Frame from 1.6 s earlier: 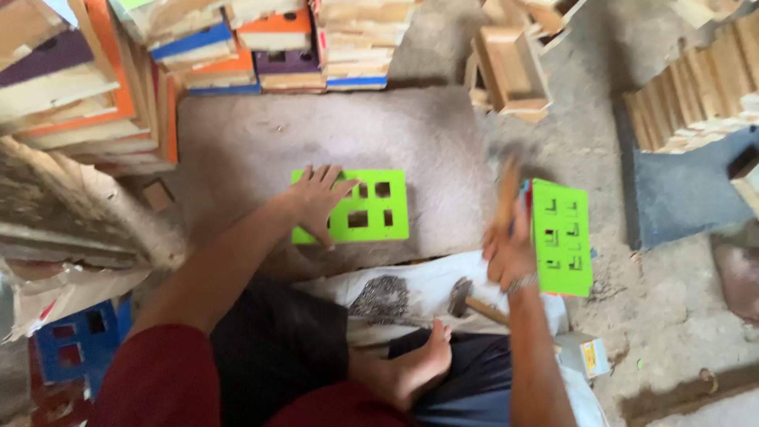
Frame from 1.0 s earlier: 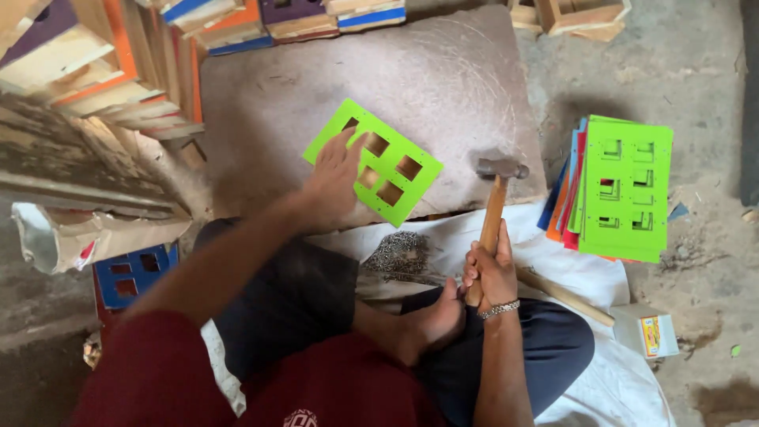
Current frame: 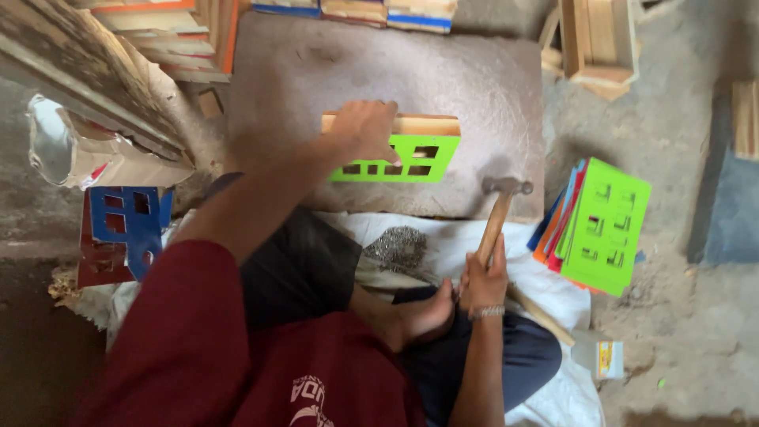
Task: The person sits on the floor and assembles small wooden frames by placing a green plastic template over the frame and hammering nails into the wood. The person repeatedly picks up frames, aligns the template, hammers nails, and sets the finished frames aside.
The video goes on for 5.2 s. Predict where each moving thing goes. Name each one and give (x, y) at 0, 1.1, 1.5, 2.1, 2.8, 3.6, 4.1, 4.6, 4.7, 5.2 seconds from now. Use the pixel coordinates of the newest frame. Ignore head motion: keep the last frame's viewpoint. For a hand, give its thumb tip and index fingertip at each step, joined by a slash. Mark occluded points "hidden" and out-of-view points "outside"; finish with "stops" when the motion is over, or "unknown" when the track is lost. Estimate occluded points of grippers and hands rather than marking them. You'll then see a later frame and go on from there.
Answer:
wooden-handled ball-peen hammer: (495, 225) (487, 232) (489, 232) (460, 216) (477, 212) (474, 219) (478, 215) (472, 221) (471, 225) (451, 172)
left hand: (397, 164)/(390, 119) (409, 158)/(412, 129) (394, 274)/(397, 268) (398, 267)/(398, 265) (399, 265)/(398, 262) (408, 168)/(410, 164) (417, 124)/(424, 121) (427, 140)/(432, 135) (428, 143)/(435, 135) (426, 141)/(420, 111)
right hand: (470, 254)/(503, 232) (468, 258)/(496, 237) (470, 262)/(497, 240) (447, 252)/(473, 225) (458, 242)/(484, 221) (456, 250)/(482, 224) (459, 244)/(486, 221) (453, 255)/(484, 227) (450, 254)/(481, 223) (440, 216)/(460, 187)

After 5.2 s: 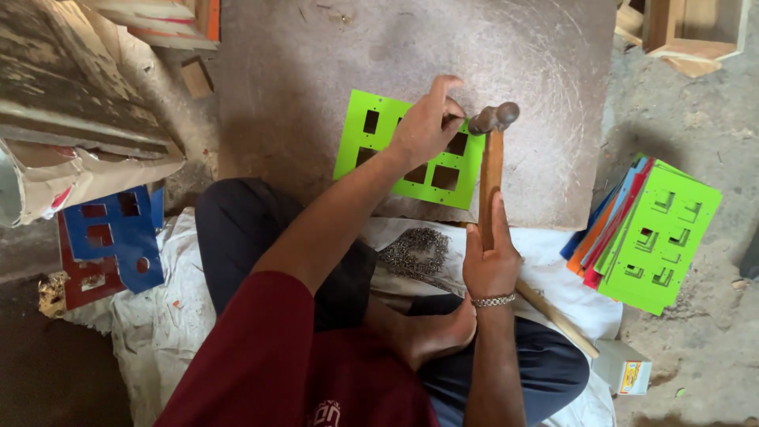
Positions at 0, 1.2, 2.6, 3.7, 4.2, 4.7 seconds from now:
wooden-handled ball-peen hammer: (491, 178) (491, 174) (504, 196) (519, 214) (531, 266) (527, 259)
left hand: (460, 126)/(457, 88) (457, 125)/(452, 82) (445, 107)/(448, 76) (434, 112)/(431, 96) (422, 284)/(429, 276) (424, 283)/(419, 283)
right hand: (471, 230)/(500, 198) (472, 223)/(499, 191) (477, 242)/(513, 212) (483, 257)/(526, 232) (508, 292)/(536, 268) (509, 285)/(537, 260)

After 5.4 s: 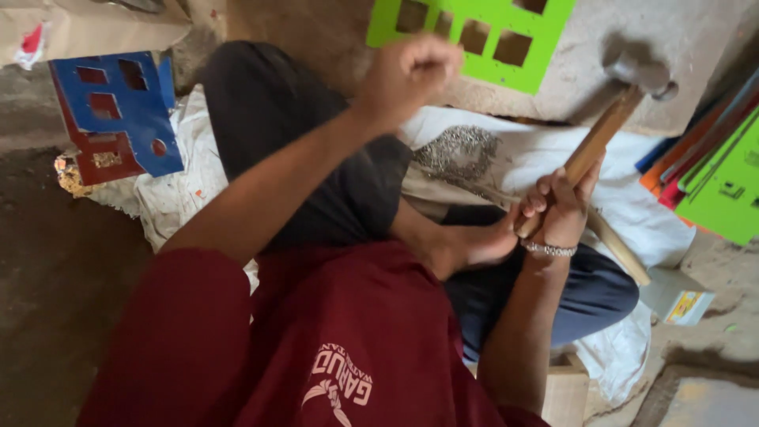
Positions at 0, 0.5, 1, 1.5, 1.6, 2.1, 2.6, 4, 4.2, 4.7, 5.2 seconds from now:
wooden-handled ball-peen hammer: (591, 147) (616, 133) (520, 105) outside outside outside (691, 104) (558, 136) (568, 166) (563, 167) (558, 137)
wooden frame with green plastic template attached: (474, 24) (474, 24) (474, 24) (474, 24) (474, 24) (474, 24) (474, 24) (474, 24) (462, 41) (473, 80) hidden
right hand: (561, 175)/(602, 153) (543, 184)/(615, 157) (468, 172)/(529, 127) (469, 92)/(514, 27) (469, 81)/(511, 15) (472, 68)/(507, 3) (571, 66)/(701, 61) (508, 189)/(561, 155) (529, 200)/(573, 171) (533, 197)/(571, 168) (530, 168)/(564, 140)

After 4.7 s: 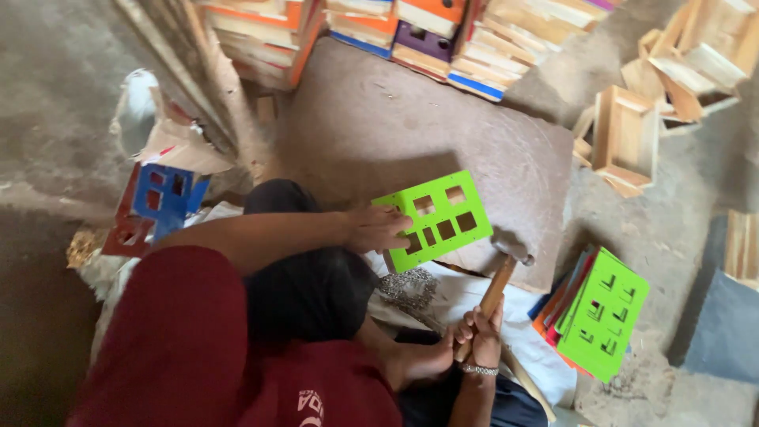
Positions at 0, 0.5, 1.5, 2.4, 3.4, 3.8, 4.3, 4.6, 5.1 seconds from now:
wooden-handled ball-peen hammer: (495, 291) (488, 270) (509, 260) (524, 250) (504, 278) (510, 271) (556, 224) (511, 282) (506, 211)
wooden frame with green plastic template attached: (433, 221) outside hidden hidden hidden hidden hidden hidden hidden
open wooden frame: (626, 135) (626, 135) (626, 135) (621, 147) (443, 201) (478, 190) (479, 182) (468, 201) (458, 182)
left hand: (387, 250)/(400, 244) outside (442, 31)/(429, 27) (606, 145)/(605, 134) (460, 176)/(474, 166) (454, 190)/(467, 167) (452, 181)/(465, 162) (439, 204)/(457, 156) (410, 186)/(406, 169)
right hand: (478, 312)/(500, 294) (473, 290)/(492, 274) (487, 281)/(508, 267) (501, 268)/(513, 259) (496, 289)/(509, 275) (488, 285)/(522, 270) (524, 261)/(565, 241) (479, 307)/(517, 291) (453, 267)/(488, 244)

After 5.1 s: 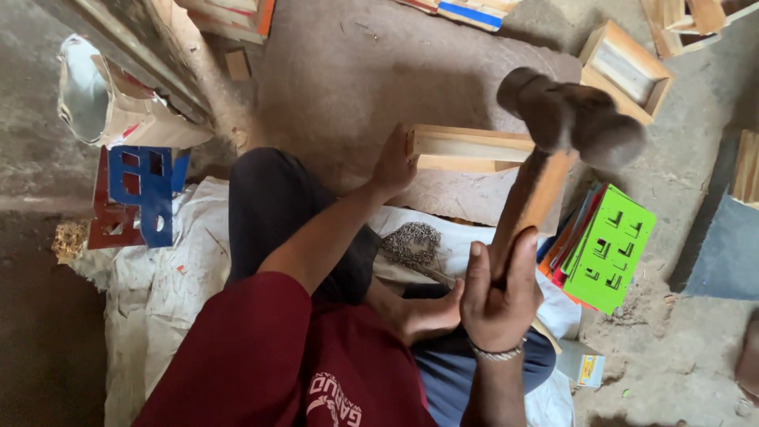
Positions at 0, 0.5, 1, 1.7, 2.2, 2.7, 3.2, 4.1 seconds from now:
wooden-handled ball-peen hammer: (537, 190) (498, 234) (525, 246) (558, 270) (536, 271) (545, 252) (545, 241) (545, 241)
open wooden frame: (471, 148) (467, 153) (449, 174) stops
green plastic template: (610, 250) (610, 250) (610, 250) (625, 280) (601, 211) (437, 173) (448, 171) (451, 171)
left hand: (417, 157)/(413, 138) (416, 153)/(414, 127) (502, 192)/(513, 192) (632, 282)/(630, 276) (607, 258)/(624, 257) (450, 212)/(453, 203) (397, 151)/(397, 139) (399, 132)/(393, 131)
right hand: (473, 255)/(515, 230) (457, 268)/(502, 242) (504, 268)/(531, 247) (532, 285)/(538, 271) (522, 275)/(548, 257) (513, 268)/(548, 253) (472, 220)/(491, 191) (481, 220)/(509, 196)

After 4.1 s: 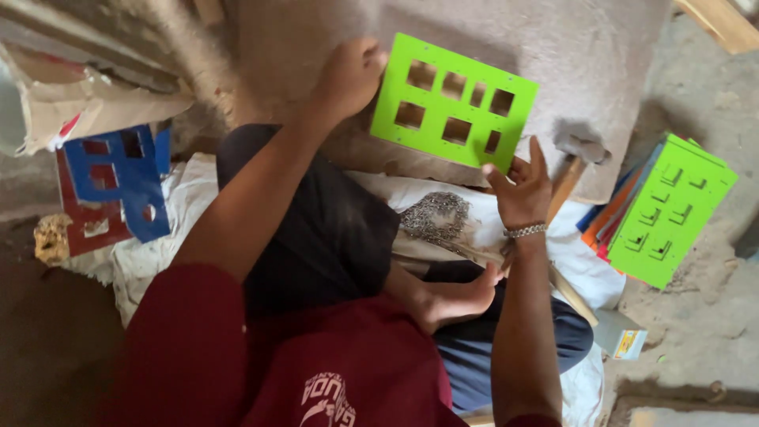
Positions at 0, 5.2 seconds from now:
wooden-handled ball-peen hammer: (562, 190) (568, 214)
green plastic template: (453, 103) (444, 125)
left hand: (381, 60)/(374, 59) (489, 96)/(478, 99)
right hand: (484, 169)/(520, 136) (545, 252)/(542, 241)

